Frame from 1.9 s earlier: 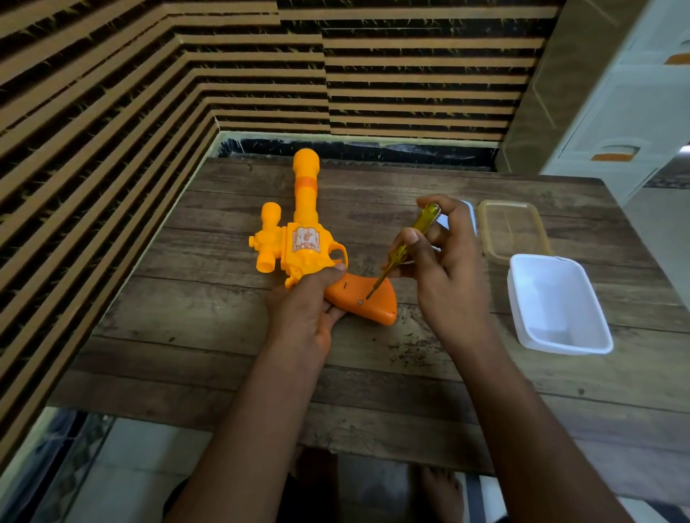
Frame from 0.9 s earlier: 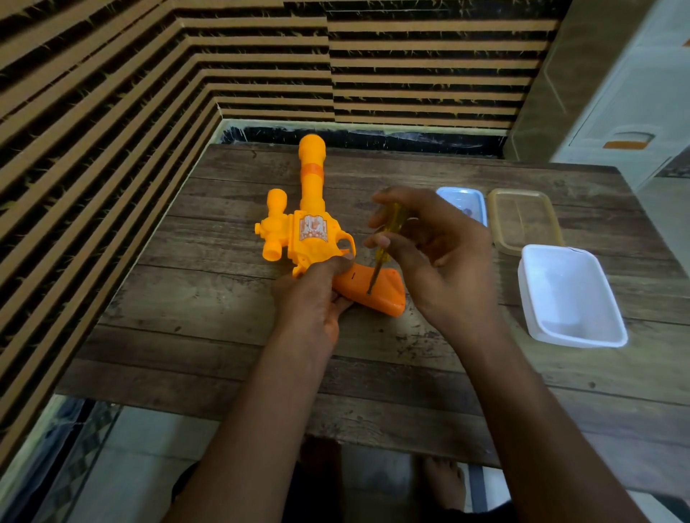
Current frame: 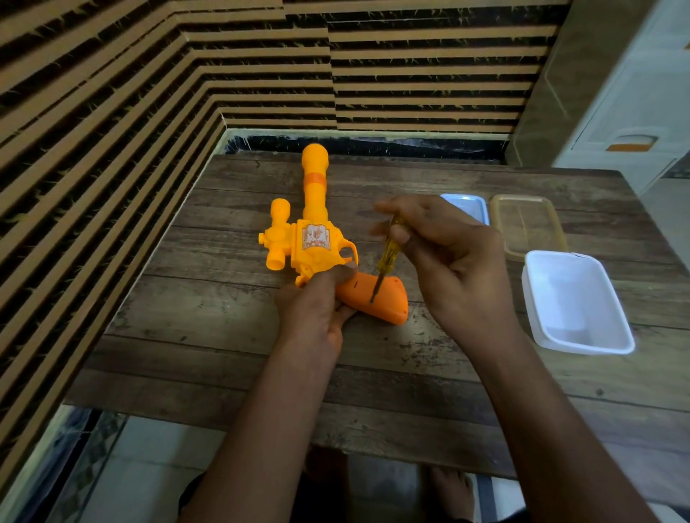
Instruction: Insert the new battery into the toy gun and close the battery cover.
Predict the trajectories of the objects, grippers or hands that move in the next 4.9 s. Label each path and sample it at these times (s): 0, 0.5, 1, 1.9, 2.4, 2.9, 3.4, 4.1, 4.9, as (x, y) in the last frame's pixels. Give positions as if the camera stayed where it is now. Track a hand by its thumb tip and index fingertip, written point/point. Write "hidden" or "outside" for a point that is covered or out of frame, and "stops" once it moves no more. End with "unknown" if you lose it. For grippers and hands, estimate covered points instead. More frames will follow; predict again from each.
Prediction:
right hand: (400, 230)/(383, 209) (395, 239)/(374, 219) (388, 248)/(371, 220) (386, 248)/(371, 224) (390, 249)/(379, 215) (390, 251)/(385, 223) (393, 246)/(383, 222) (397, 242)/(385, 220) (390, 244)/(374, 227)

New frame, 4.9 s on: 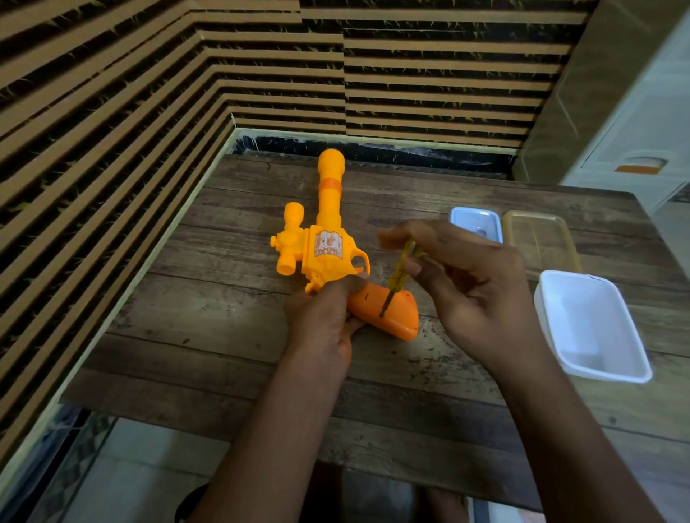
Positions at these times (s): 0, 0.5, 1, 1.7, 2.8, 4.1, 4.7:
right hand: (407, 257)/(392, 239) (413, 252)/(396, 237) (411, 258)/(391, 242) (395, 268)/(375, 243) (381, 261)/(374, 234) (381, 262)/(386, 253) (381, 266)/(391, 254)

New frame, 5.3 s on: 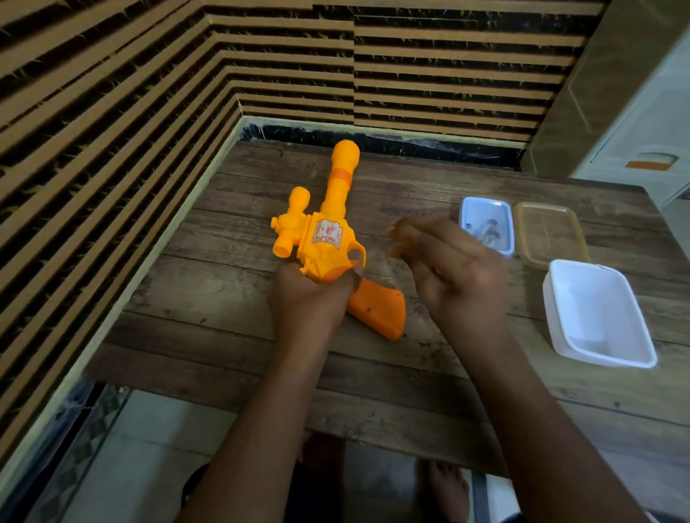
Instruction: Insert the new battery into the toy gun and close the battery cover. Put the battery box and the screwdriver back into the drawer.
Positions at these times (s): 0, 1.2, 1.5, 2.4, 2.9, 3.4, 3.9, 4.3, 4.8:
orange toy gun: (327, 239) (314, 249) stops
white plastic container: (598, 314) (598, 314) (584, 308) (506, 302) (502, 299) (505, 303) (509, 307) (503, 304) (516, 287)
translucent yellowish lid: (551, 234) (551, 234) (551, 234) (551, 234) (557, 258) (515, 279) (493, 291) (488, 294) (494, 278)
left hand: (362, 260)/(334, 264) (415, 247)/(409, 238) (507, 277)/(506, 275) (473, 292)/(467, 293) (468, 290)/(461, 291) (465, 273)/(468, 290) (472, 274)/(473, 288) (466, 261)/(459, 302) (467, 233)/(478, 264)
right hand: (410, 242)/(403, 232) (496, 250)/(485, 233) (578, 260)/(585, 245) (549, 285)/(546, 293) (522, 269)/(570, 270) (499, 309)/(557, 252) (532, 279)/(547, 273) (519, 292)/(531, 290) (568, 220)/(537, 280)

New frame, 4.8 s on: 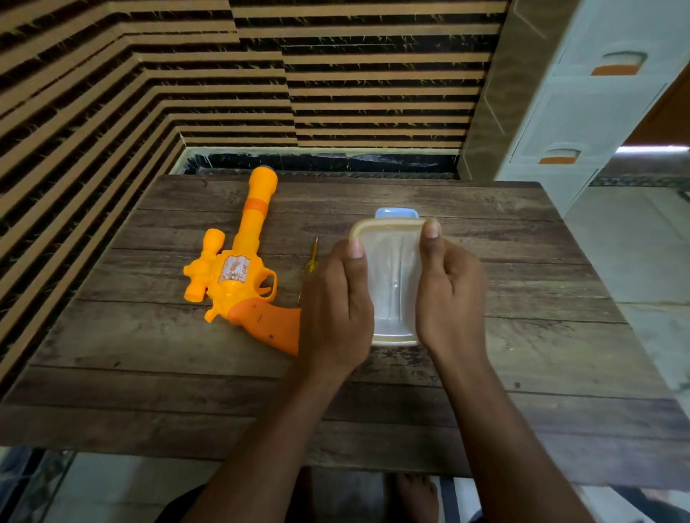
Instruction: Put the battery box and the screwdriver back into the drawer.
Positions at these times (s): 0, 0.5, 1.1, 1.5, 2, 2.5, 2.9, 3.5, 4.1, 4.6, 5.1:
yellow screwdriver: (312, 266) (312, 266) (332, 251) (324, 249) (320, 209) (299, 145) outside hidden hidden hidden hidden
white plastic container: (394, 289) (376, 291) (409, 279) (387, 284) (369, 222) (343, 167) outside hidden hidden hidden hidden
translucent yellowish lid: (394, 281) (378, 285) (409, 274) (387, 278) (371, 224) (344, 174) outside hidden hidden hidden hidden
small blue battery box: (397, 215) (397, 215) (397, 215) (397, 215) (398, 231) (399, 241) (484, 5) hidden hidden hidden hidden
left hand: (350, 244)/(369, 271) (341, 243)/(347, 267) (319, 260)/(319, 250) (348, 239)/(348, 248) (347, 201)/(348, 221) (325, 153)/(333, 174) outside unknown
right hand: (432, 223)/(416, 280) (414, 225)/(406, 289) (454, 228)/(453, 284) (434, 223)/(432, 286) (421, 169)/(404, 228) (404, 235)/(417, 247) (501, 6)/(535, 4) unknown

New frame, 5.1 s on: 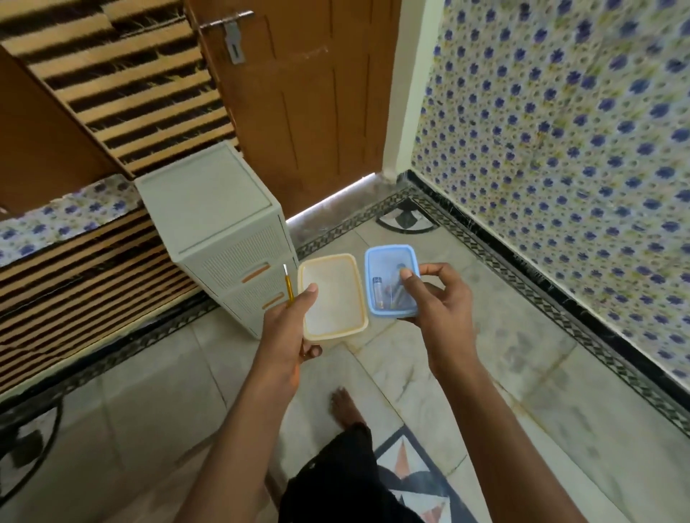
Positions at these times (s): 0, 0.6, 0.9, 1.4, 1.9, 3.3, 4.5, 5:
yellow screwdriver: (290, 291) (178, 189) (176, 184) (186, 195) (173, 209) (183, 216) stops
white plastic container: (332, 300) (216, 190) (208, 186) (209, 199) (203, 199) stops
translucent yellowish lid: (332, 297) (215, 187) (207, 184) (208, 197) (202, 197) stops
small blue battery box: (392, 280) (262, 165) (242, 168) (236, 180) stops
white drawer flap with orange handle: (239, 257) (239, 257) (239, 257) (239, 257) (239, 257) (239, 257) (260, 270) (245, 249)
left hand: (315, 286)/(323, 300) (195, 176)/(201, 195) (193, 176)/(194, 188) (196, 187)/(195, 204) (176, 210)/(178, 217) (192, 246)/(187, 238) stops
right hand: (407, 274)/(412, 277) (265, 154)/(272, 158) (244, 156)/(255, 162) (237, 175)/(246, 172) (235, 175)/(244, 176) (245, 251)/(241, 253) (284, 306)/(268, 297) (251, 256)/(244, 250)

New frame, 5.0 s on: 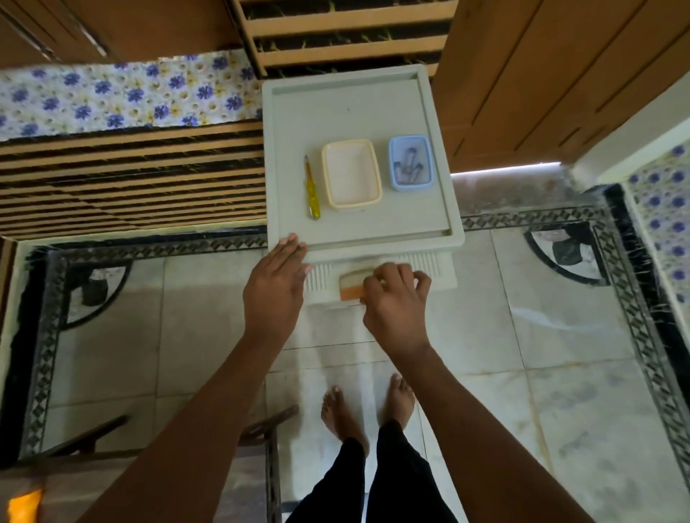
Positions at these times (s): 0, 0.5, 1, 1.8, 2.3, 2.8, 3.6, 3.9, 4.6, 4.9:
yellow screwdriver: (312, 190) (312, 190) (312, 190) (312, 190) (312, 190) (312, 190) (312, 190) (320, 199) (330, 288) hidden
white plastic container: (351, 176) (351, 176) (364, 178) (375, 324) (361, 285) hidden hidden hidden hidden hidden
translucent yellowish lid: (351, 173) (351, 173) (365, 175) (375, 322) (361, 284) hidden hidden hidden hidden hidden
small blue battery box: (411, 162) (411, 162) (416, 180) (427, 320) (394, 277) hidden hidden hidden hidden hidden
left hand: (302, 263)/(299, 243) (320, 209)/(316, 201) (347, 186)/(330, 162) (358, 333)/(353, 320) (341, 292)/(345, 287) (348, 294)/(342, 301) (319, 210)/(297, 195) (314, 210)/(309, 210) (332, 294)/(326, 296) (335, 286)/(331, 304)
right hand: (380, 306)/(376, 296) (400, 218)/(414, 211) (433, 196)/(433, 202) (443, 329)/(447, 326) (407, 286)/(406, 277) (409, 274)/(419, 276) (382, 238)/(392, 220) (387, 241)/(391, 226) (384, 247)/(391, 222) (384, 247)/(390, 222)

